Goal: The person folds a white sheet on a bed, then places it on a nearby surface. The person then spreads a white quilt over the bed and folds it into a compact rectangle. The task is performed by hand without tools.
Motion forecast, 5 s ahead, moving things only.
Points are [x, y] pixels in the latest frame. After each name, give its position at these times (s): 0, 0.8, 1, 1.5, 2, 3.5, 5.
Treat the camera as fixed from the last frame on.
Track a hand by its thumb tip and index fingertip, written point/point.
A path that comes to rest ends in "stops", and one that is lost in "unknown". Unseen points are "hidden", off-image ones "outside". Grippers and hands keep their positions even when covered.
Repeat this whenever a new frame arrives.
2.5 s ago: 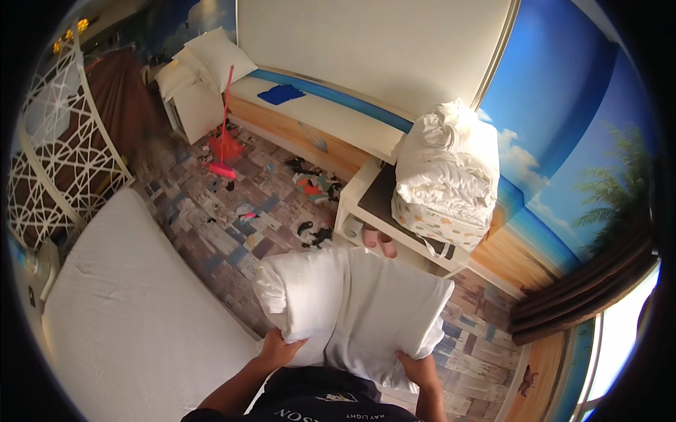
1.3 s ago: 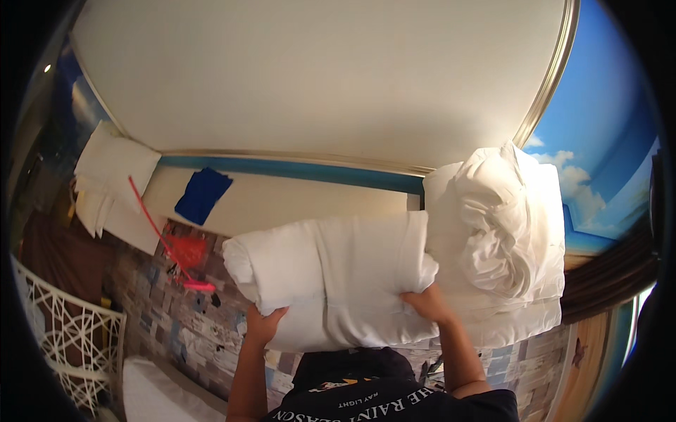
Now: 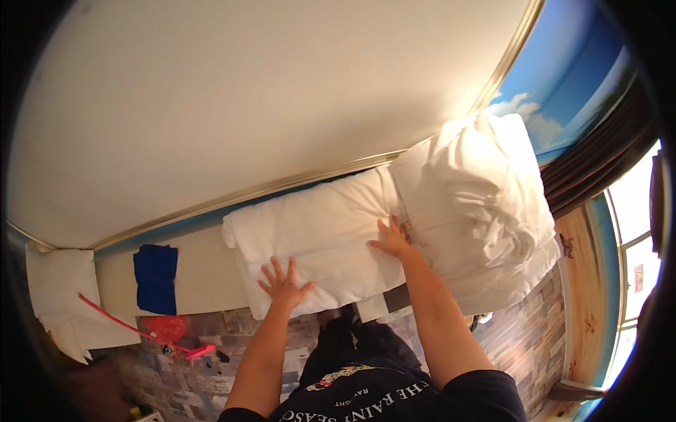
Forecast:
left hand: [313, 285]/[290, 260] [332, 355]/[330, 354] [335, 390]/[335, 390] outside outside outside outside
right hand: [369, 245]/[381, 221] [362, 305]/[352, 288] [355, 328]/[344, 320] [345, 406]/[336, 400] outside outside outside

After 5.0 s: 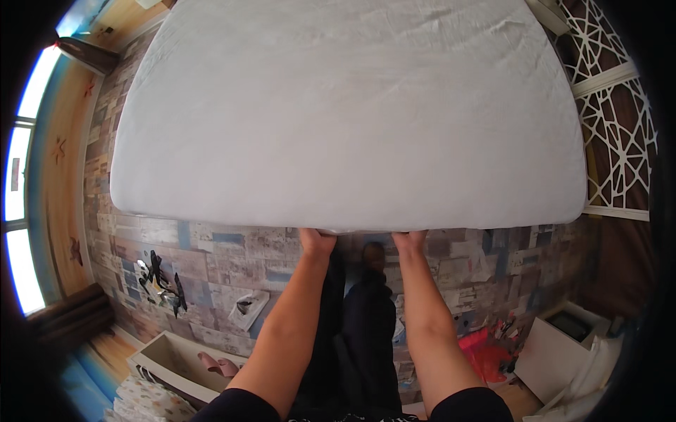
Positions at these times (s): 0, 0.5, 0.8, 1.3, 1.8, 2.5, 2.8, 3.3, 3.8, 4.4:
white bed sheet: [349, 105] [341, 134] [355, 147] [390, 116] [438, 31] [562, 68] [561, 108] [609, 119] [607, 109] [590, 78]
left hand: [299, 205]/[317, 194] [295, 237]/[312, 223] [305, 251]/[316, 236] [297, 292]/[304, 283] [261, 274]/[275, 276] [555, 299]/[563, 270] [547, 286]/[532, 287] [593, 258]/[582, 266] [612, 246]/[605, 249] [607, 238]/[599, 246]
right hand: [424, 202]/[413, 194] [426, 234]/[411, 223] [409, 252]/[397, 242] [413, 280]/[407, 274] [542, 273]/[533, 261] [552, 274]/[554, 261] [549, 262]/[543, 251] [595, 276]/[587, 270] [608, 255]/[597, 256] [594, 199]/[587, 193]

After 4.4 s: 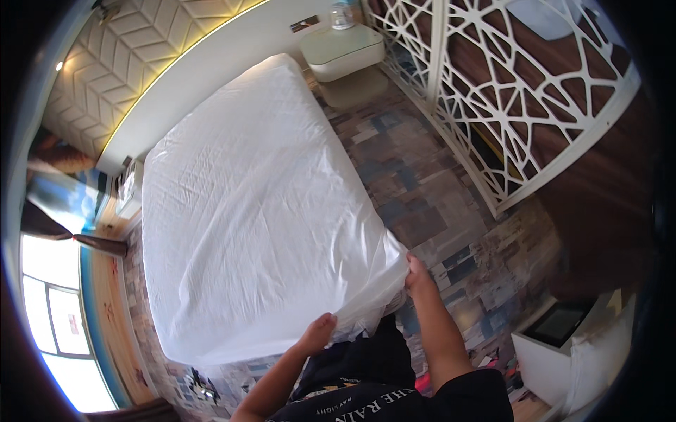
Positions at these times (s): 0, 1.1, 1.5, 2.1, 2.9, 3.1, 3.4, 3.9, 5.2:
white bed sheet: [259, 216] [219, 255] [226, 233] [184, 250] [159, 307] [162, 302] [165, 290] [167, 286] [160, 317]
left hand: [334, 319]/[336, 326] [281, 323]/[291, 320] [306, 328]/[318, 325] [263, 348]/[268, 333] [207, 338]/[191, 332] [198, 333]/[199, 330] [187, 336]/[191, 333] [212, 356]/[205, 348] [188, 380]/[190, 381]
right hand: [404, 253]/[392, 254] [289, 350]/[298, 349] [359, 250]/[341, 252] [255, 196]/[262, 189] [169, 309]/[173, 307] [171, 310]/[179, 310] [204, 320]/[214, 321] [200, 325]/[199, 334] [185, 250]/[187, 251]

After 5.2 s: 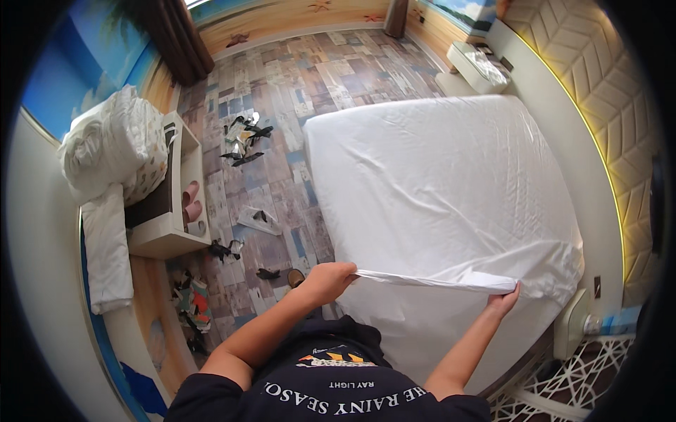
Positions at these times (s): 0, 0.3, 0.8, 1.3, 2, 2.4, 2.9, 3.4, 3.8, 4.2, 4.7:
white bed sheet: [444, 211] [416, 177] [393, 121] [378, 101] [372, 119] [373, 121] [373, 80] [404, 93] [415, 110] [413, 95] [407, 88]
left hand: [354, 277]/[349, 275] [317, 213]/[311, 215] [306, 130]/[301, 136] [293, 113]/[291, 119] [308, 134]/[306, 139] [302, 135]/[303, 138] [298, 106]/[301, 104] [318, 99]/[321, 97] [325, 102]/[328, 101] [337, 95]/[333, 113] [325, 73]/[328, 79]
right hand: [519, 282]/[512, 273] [509, 223]/[505, 221] [454, 119]/[462, 120] [398, 86]/[405, 87] [312, 133]/[317, 135] [306, 144]/[308, 148] [307, 101]/[311, 102] [334, 102]/[332, 109] [344, 107]/[343, 111] [352, 89]/[351, 92] [351, 90]/[348, 93]

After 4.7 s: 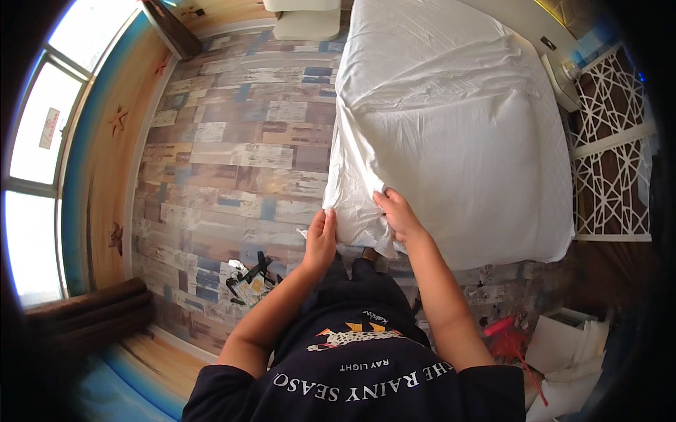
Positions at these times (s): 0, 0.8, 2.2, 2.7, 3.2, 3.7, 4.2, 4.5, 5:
white bed sheet: [438, 132] [462, 157] [451, 177] [449, 158] [437, 147] [416, 172] [442, 186] [443, 198] [445, 189]
left hand: [337, 215]/[345, 214] [344, 268]/[344, 263] [348, 267]/[349, 269] [363, 291]/[348, 295] [350, 297]/[343, 298] [294, 288]/[301, 288] [291, 258]/[295, 258] [288, 268]/[292, 264] [261, 259]/[269, 254]
right hand: [377, 192]/[371, 194] [381, 211]/[377, 207] [340, 300]/[344, 294] [357, 219]/[364, 215] [363, 175]/[367, 167] [299, 195]/[297, 199] [392, 269]/[398, 274] [395, 271]/[387, 266] [429, 272]/[425, 265]

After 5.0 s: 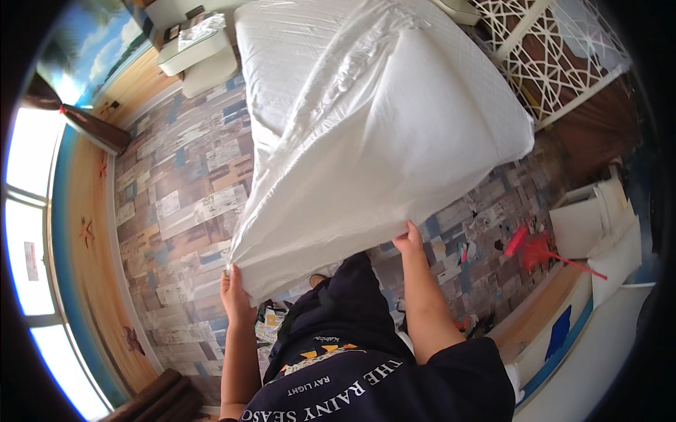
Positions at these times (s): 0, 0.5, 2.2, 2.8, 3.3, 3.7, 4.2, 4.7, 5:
white bed sheet: [370, 132] [342, 128] [309, 83] [328, 91] [329, 88] [321, 91] [315, 77] [320, 75] [328, 85]
left hand: [233, 267]/[240, 262] [271, 289]/[272, 296] [275, 200]/[273, 192] [267, 166]/[263, 166] [241, 138]/[244, 146] [211, 157]/[216, 161] [241, 135]/[240, 141] [255, 128]/[256, 132] [259, 129]/[258, 132]
right hand: [409, 219]/[402, 215] [383, 241]/[386, 240] [256, 256]/[260, 245] [254, 253]/[254, 247] [270, 236]/[278, 228] [272, 230]/[272, 229] [305, 230]/[307, 231] [360, 205]/[360, 206] [348, 221]/[349, 222]

